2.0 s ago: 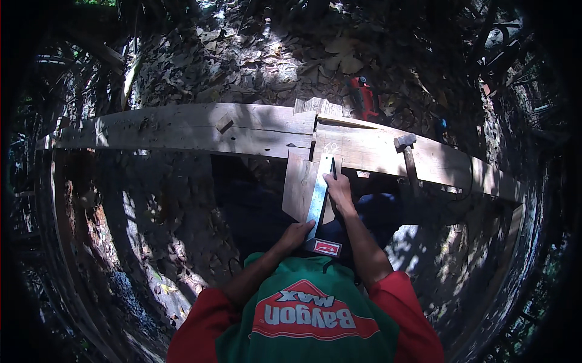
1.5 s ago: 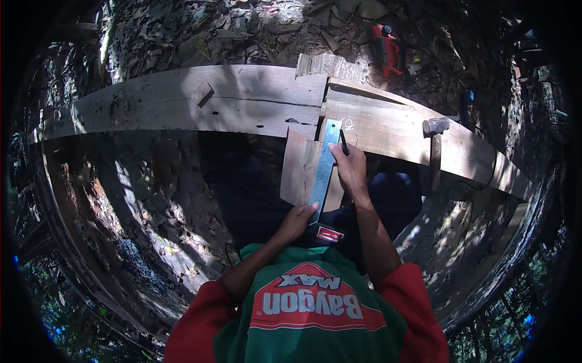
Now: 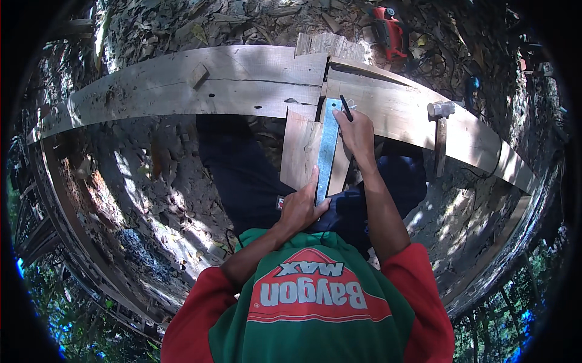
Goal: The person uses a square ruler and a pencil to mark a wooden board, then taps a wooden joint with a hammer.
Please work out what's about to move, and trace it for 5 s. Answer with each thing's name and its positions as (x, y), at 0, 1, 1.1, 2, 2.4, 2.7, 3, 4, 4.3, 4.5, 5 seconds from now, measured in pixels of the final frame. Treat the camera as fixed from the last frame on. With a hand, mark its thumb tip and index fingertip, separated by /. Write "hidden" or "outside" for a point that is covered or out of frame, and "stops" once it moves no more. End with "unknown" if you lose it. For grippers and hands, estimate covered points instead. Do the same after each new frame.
black pencil: (346, 109) (346, 108) (346, 108) (346, 108) (346, 108) (354, 109) (360, 112) (355, 111) (355, 111) (352, 109) (385, 111)
right hand: (336, 111)/(342, 121) (335, 111)/(341, 122) (335, 111)/(341, 121) (335, 111)/(341, 121) (338, 112)/(342, 123) (345, 115)/(346, 127) (350, 116)/(353, 129) (346, 113)/(351, 126) (345, 113)/(349, 123) (344, 113)/(352, 121) (371, 97)/(362, 104)

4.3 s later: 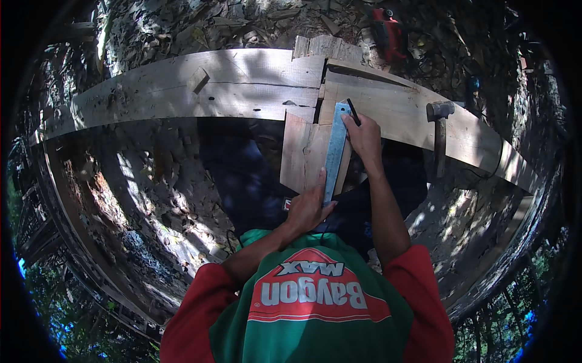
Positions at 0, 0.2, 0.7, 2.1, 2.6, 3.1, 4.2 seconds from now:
black pencil: (354, 113) (351, 110) (384, 112) (370, 113) (367, 107) (365, 104) (363, 102)
right hand: (344, 115)/(349, 125) (343, 114)/(351, 123) (370, 98)/(361, 105) (351, 107)/(349, 103) (349, 104)/(348, 101) stops

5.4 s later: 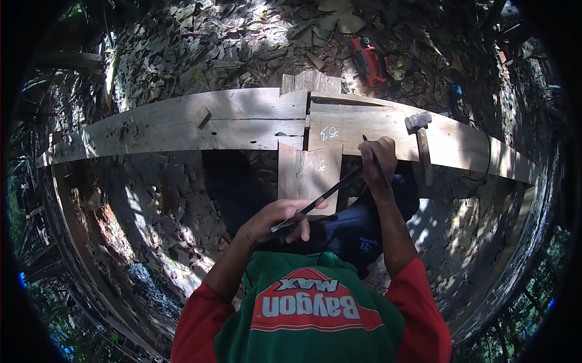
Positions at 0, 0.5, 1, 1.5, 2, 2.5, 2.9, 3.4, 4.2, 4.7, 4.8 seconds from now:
metal square ruler: (317, 201) (327, 172) (327, 165) stops
black pencil: (376, 162) (345, 147) (340, 143) (341, 143) (342, 142) (341, 143) (341, 144) (342, 144) (362, 113) (349, 107) (349, 107)
left hand: (294, 207)/(321, 203) (322, 220)/(312, 183) (329, 212)/(314, 176) (330, 212)/(315, 175) (327, 211)/(313, 174) (333, 210)/(317, 173) stops
right hand: (364, 144)/(364, 145) (340, 138)/(340, 129) (333, 139)/(335, 128) (334, 138)/(336, 127) (336, 138)/(337, 127) (335, 140)/(337, 128) (334, 141)/(336, 127) (336, 141)/(336, 127) (347, 109)/(343, 107) (335, 106)/(333, 111) (335, 106)/(333, 111)

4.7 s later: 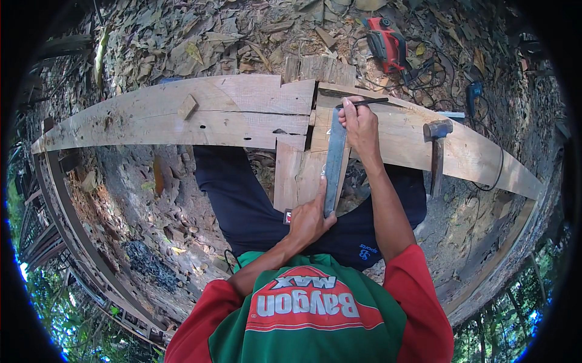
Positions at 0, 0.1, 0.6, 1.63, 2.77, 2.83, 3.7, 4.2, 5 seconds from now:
metal square ruler: (334, 163) (334, 163) (334, 164) (301, 136) stops
black pencil: (363, 103) (363, 102) (368, 103) (356, 152) (355, 156) (354, 155) (354, 155) (369, 154) (365, 133)
left hand: (333, 217)/(318, 176) (333, 217)/(319, 176) (332, 217)/(319, 176) (269, 140)/(266, 145) (267, 137)/(260, 147) (267, 137)/(260, 148) (266, 136)/(256, 144) stops
right hand: (346, 100)/(343, 103) (346, 99)/(342, 104) (355, 101)/(348, 102) (347, 147)/(351, 136) (344, 148)/(348, 135) (344, 147)/(348, 135) (344, 147)/(347, 134) (360, 141)/(362, 128) (350, 129)/(349, 127)

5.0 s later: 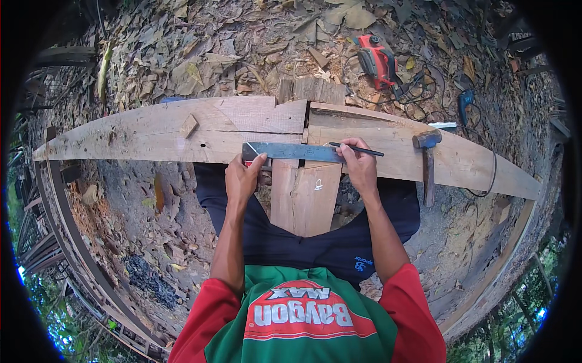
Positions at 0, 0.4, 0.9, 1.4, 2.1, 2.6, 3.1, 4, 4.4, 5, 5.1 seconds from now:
metal square ruler: (294, 152) (295, 151) (295, 151) (295, 150) (296, 150) (296, 151) (295, 151) (294, 134) stops
black pencil: (357, 149) (358, 149) (352, 145) (347, 144) (332, 139) (335, 143) (325, 143) (354, 150) stops
left hand: (264, 155)/(254, 163) (264, 155)/(255, 163) (264, 155)/(254, 164) (264, 154)/(254, 162) (264, 154)/(255, 163) (264, 155)/(254, 163) (265, 155)/(256, 164) (263, 138)/(258, 147) stops
right hand: (343, 146)/(342, 144) (343, 146)/(342, 144) (339, 146)/(339, 146) (333, 145)/(333, 143) (324, 143)/(325, 140) (323, 146)/(321, 142) (314, 145)/(313, 143) (344, 153)/(346, 138) (342, 149)/(346, 134) stops

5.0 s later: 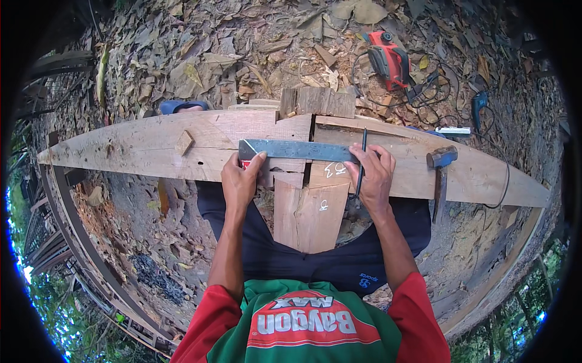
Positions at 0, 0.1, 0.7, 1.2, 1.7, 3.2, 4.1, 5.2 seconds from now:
black pencil: (361, 163) (361, 164) (361, 163) (362, 162) (359, 161) (359, 156) (336, 138) (344, 136)
right hand: (349, 165)/(354, 149) (348, 165)/(354, 148) (349, 164)/(354, 147) (350, 163)/(356, 145) (348, 164)/(354, 145) (346, 163)/(353, 141) (322, 138)/(319, 135) (334, 137)/(331, 136)

